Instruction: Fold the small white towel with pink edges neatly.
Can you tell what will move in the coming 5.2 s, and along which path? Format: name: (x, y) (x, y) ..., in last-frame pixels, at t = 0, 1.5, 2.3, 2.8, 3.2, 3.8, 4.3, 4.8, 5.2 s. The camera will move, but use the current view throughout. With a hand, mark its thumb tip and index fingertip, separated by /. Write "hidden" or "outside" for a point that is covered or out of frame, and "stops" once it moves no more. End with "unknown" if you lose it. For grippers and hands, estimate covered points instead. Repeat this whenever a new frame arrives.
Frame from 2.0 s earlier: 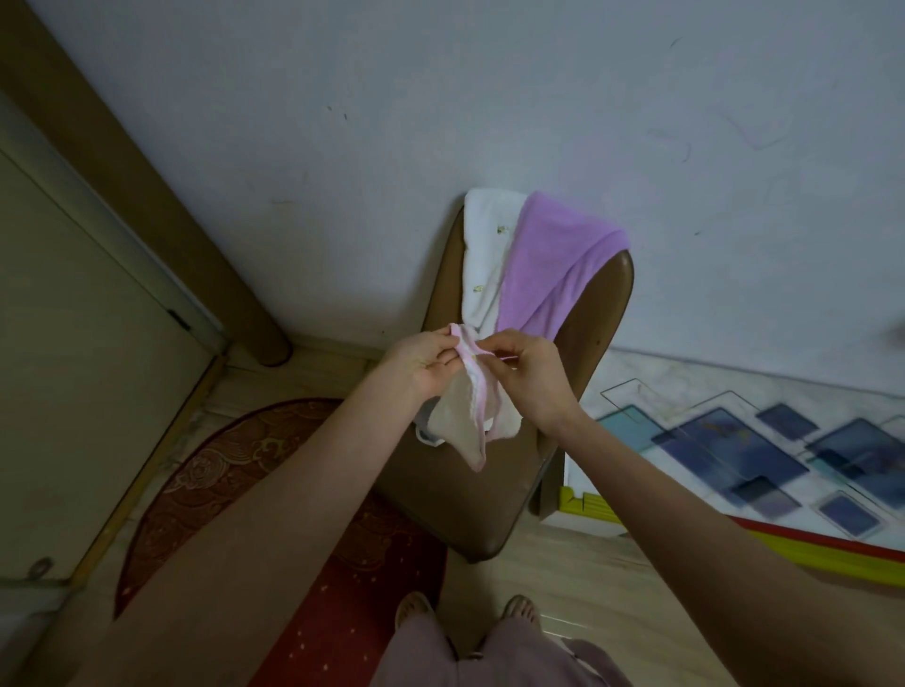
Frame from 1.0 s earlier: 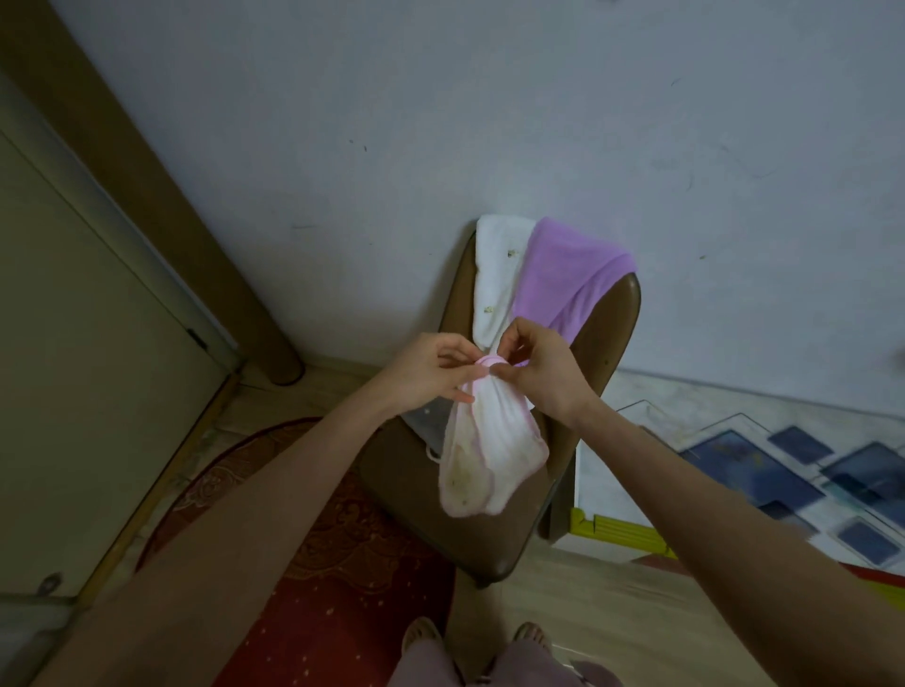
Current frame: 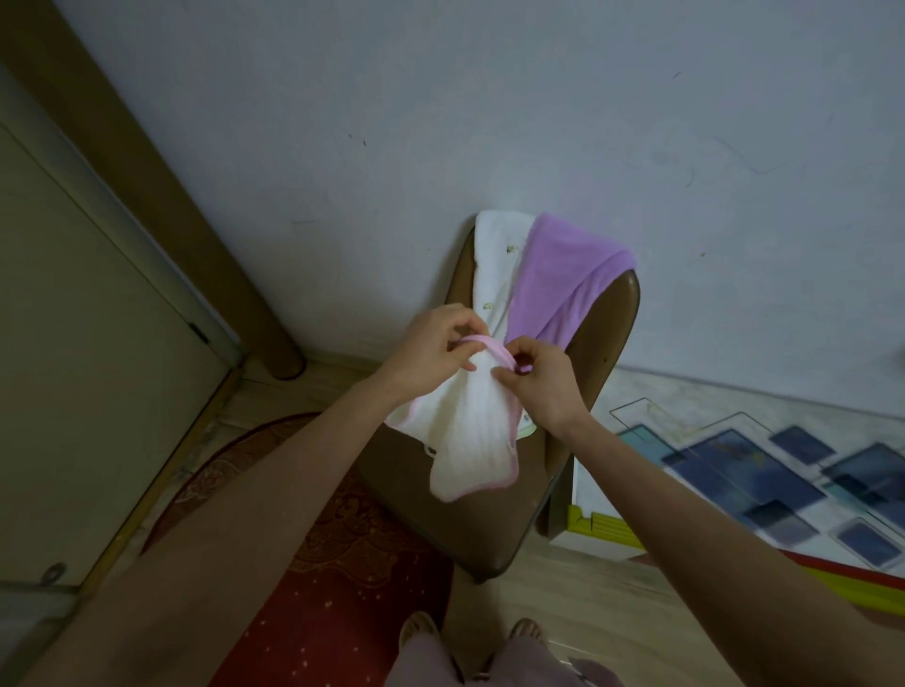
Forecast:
small white towel with pink edges: (471, 422) (528, 388) (727, 426) (737, 446) (717, 487) (714, 391) (659, 476) (653, 484) (656, 490)
left hand: (481, 341)/(485, 339) (469, 324)/(483, 317) (688, 355)/(665, 384) (682, 400)/(679, 408) (665, 445)/(658, 452) (671, 383)/(673, 386) (635, 501)/(630, 506) (627, 458)/(624, 462) (623, 457)/(619, 464)
right hand: (494, 367)/(493, 360) (610, 378)/(618, 377) (790, 372)/(806, 402) (801, 427)/(811, 439) (769, 486)/(770, 496) (757, 405)/(756, 405) (704, 521)/(711, 521) (689, 474)/(691, 483) (695, 467)/(695, 467)

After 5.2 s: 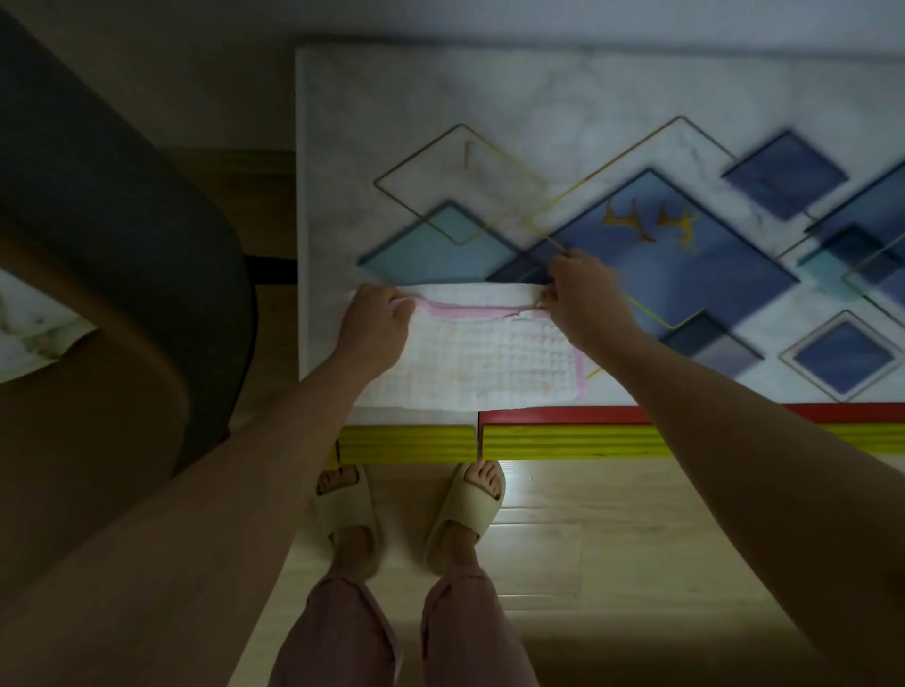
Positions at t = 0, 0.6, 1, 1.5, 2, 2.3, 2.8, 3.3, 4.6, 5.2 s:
small white towel with pink edges: (474, 351) (479, 346) (464, 349) (447, 349) (446, 333) (437, 332) (449, 339) (434, 342) (451, 340) (442, 336)
left hand: (405, 296)/(403, 307) (407, 293)/(398, 298) (408, 300)/(409, 307) (379, 296)/(383, 297) (381, 269)/(373, 284) (387, 277)/(377, 283) (355, 329)/(360, 344) (391, 328)/(383, 290) (444, 341)/(442, 289) (367, 322)/(330, 327)
right hand: (556, 285)/(558, 283) (579, 272)/(568, 273) (511, 321)/(510, 303) (499, 295)/(511, 294) (517, 281)/(524, 280) (454, 289)/(469, 255) (399, 336)/(409, 286) (450, 327)/(467, 283) (465, 338)/(473, 293) (515, 316)/(547, 314)

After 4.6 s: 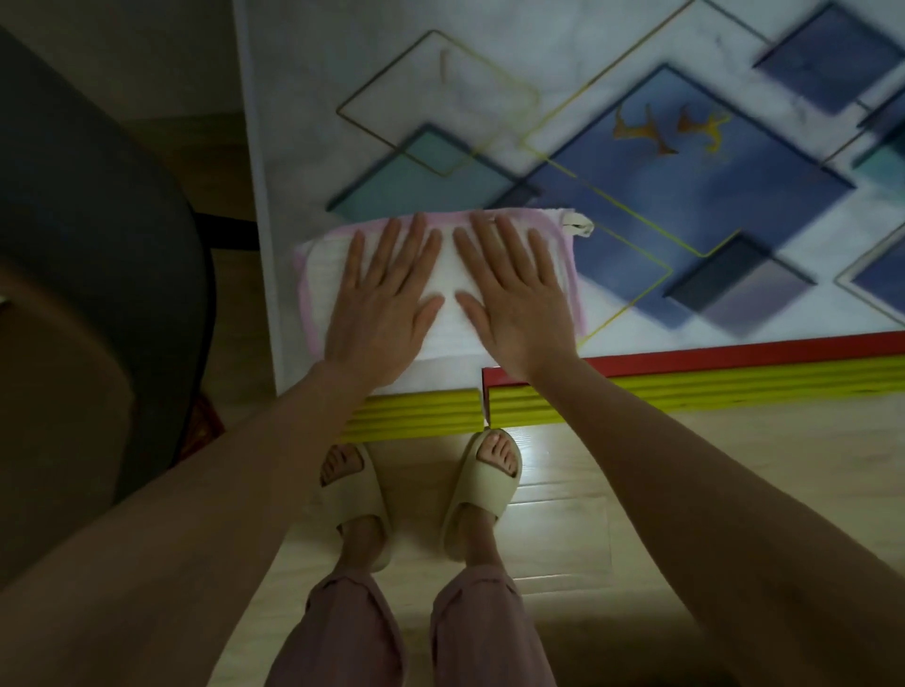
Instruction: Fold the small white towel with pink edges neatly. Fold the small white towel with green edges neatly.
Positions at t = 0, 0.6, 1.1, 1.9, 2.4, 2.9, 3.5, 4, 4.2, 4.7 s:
small white towel with pink edges: (441, 288) (430, 285) (372, 366) outside outside outside outside stops
left hand: (435, 294)/(428, 232) (343, 278)/(303, 289) (246, 271)/(265, 301) outside outside outside outside outside unknown
right hand: (459, 288)/(465, 233) (516, 257)/(554, 254) (501, 220)/(516, 255) outside outside/(3, 297) outside outside unknown

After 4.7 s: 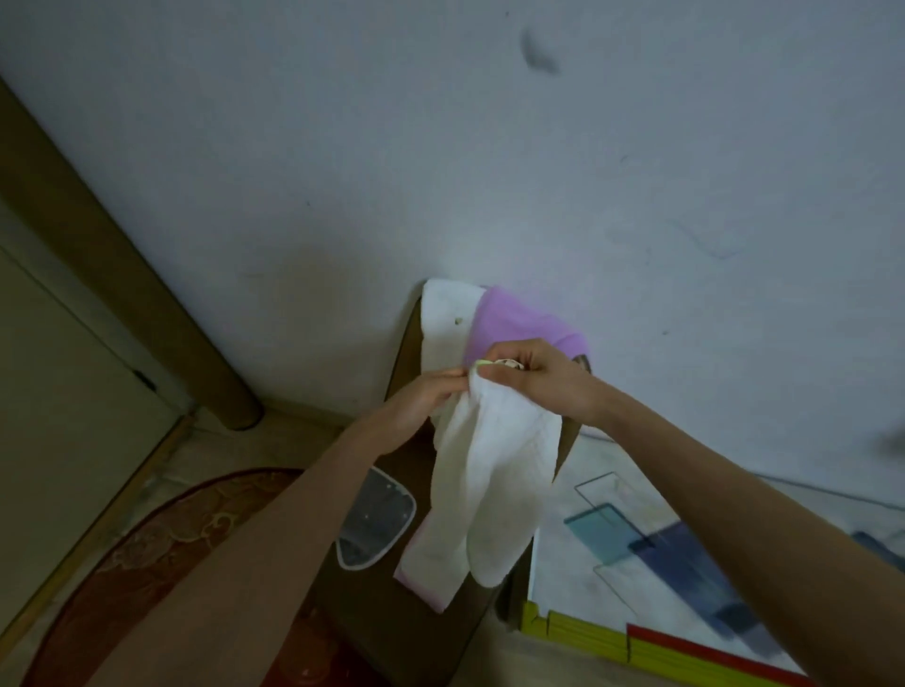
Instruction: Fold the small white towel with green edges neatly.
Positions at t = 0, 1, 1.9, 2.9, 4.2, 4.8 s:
small white patterned towel with green edges: (492, 467) (533, 477) (496, 502) (491, 499) (452, 484) (462, 444)
left hand: (473, 381)/(493, 384) (510, 390)/(499, 382) (481, 471)/(485, 416) (456, 472)/(449, 447) (468, 409)/(460, 406) (449, 349)/(450, 357)
right hand: (482, 365)/(478, 380) (510, 399)/(506, 388) (482, 441)/(482, 453) (477, 445)/(479, 434) (475, 431)/(490, 414) (469, 435)/(466, 446)

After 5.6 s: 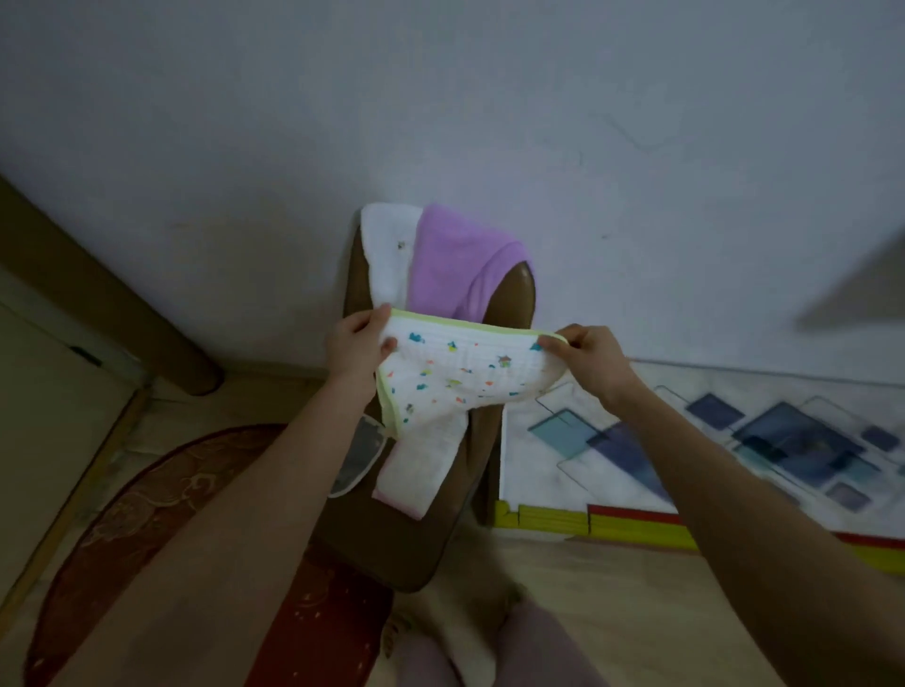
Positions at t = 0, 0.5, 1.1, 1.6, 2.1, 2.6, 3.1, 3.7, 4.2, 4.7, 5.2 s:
small white patterned towel with green edges: (460, 368) (581, 417) (601, 430) (428, 471) (345, 490) (320, 402) (376, 469) (372, 460) stops
left hand: (387, 306)/(387, 310) (500, 357)/(495, 359) (505, 395)/(510, 406) (319, 458)/(322, 465) (271, 513)/(267, 511) (256, 428)/(255, 428) (355, 529)/(354, 535) (321, 466)/(318, 471) (333, 464)/(320, 464) (396, 455)/(383, 438) (384, 449)/(376, 434)
right hand: (540, 340)/(540, 349) (663, 385)/(657, 396) (667, 400)/(683, 397) (483, 387)/(495, 392) (410, 449)/(403, 439) (372, 357)/(370, 361) (432, 459)/(427, 461) (398, 412)/(402, 415) (396, 432)/(397, 432) (406, 408)/(410, 420) (401, 413)/(405, 402)

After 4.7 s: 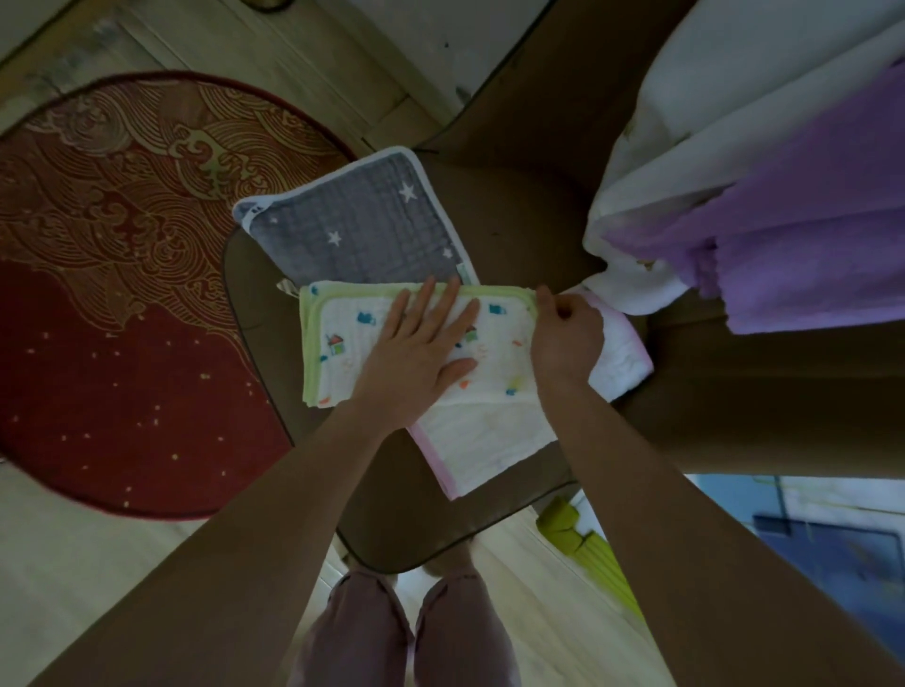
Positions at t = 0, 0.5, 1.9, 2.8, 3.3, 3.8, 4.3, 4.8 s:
left hand: (474, 357)/(469, 302) (464, 339)/(463, 291) (306, 358)/(300, 355) (400, 341)/(404, 321) (456, 346)/(452, 298) (456, 347)/(454, 295) (459, 353)/(455, 297) (425, 340)/(419, 290)
right hand: (549, 284)/(538, 306) (537, 290)/(556, 270) (353, 333)/(370, 279) (503, 333)/(532, 306) (533, 346)/(540, 330) (528, 326)/(532, 354) (543, 333)/(556, 371) (428, 349)/(437, 296)

